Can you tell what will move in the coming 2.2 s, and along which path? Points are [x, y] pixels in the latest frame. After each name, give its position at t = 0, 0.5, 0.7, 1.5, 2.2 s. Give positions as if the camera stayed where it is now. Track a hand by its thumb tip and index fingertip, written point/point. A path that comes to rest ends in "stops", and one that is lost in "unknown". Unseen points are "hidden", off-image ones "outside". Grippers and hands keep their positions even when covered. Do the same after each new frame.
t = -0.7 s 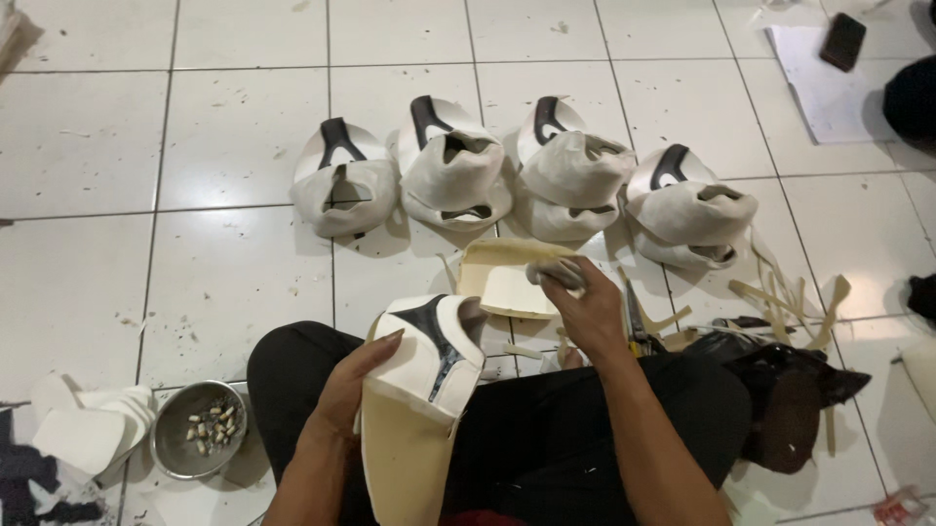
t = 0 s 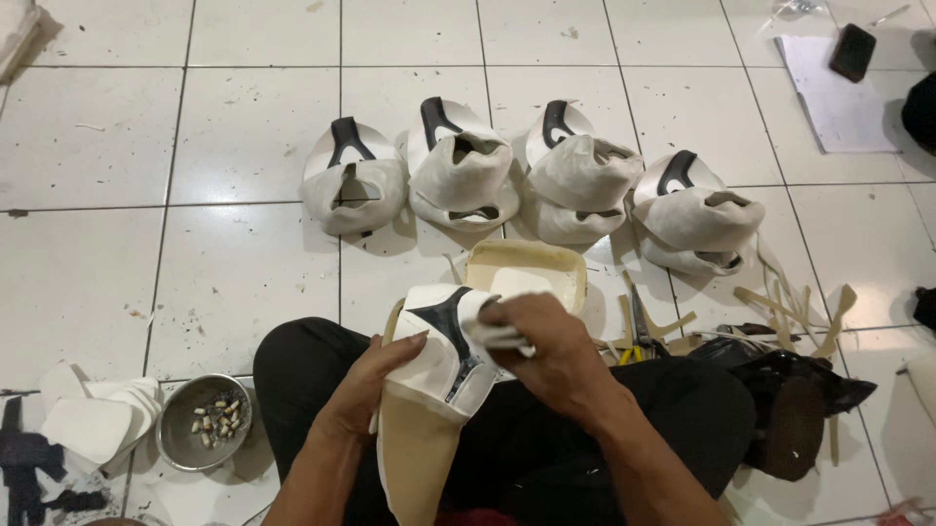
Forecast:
white and black shoe upper with tan lining: [431, 383] [428, 382] [431, 387] [434, 381] [434, 313]
small grey glue applicator pad: [500, 336] [513, 350] [511, 377] [460, 401] [530, 286]
left hand: [419, 345]/[396, 350] [412, 341]/[426, 340] [412, 348]/[390, 346] [428, 347]/[443, 342] [414, 302]/[436, 288]
right hand: [490, 358]/[485, 332] [496, 380]/[499, 358] [492, 390]/[494, 368] [483, 395]/[452, 371] [534, 303]/[541, 302]

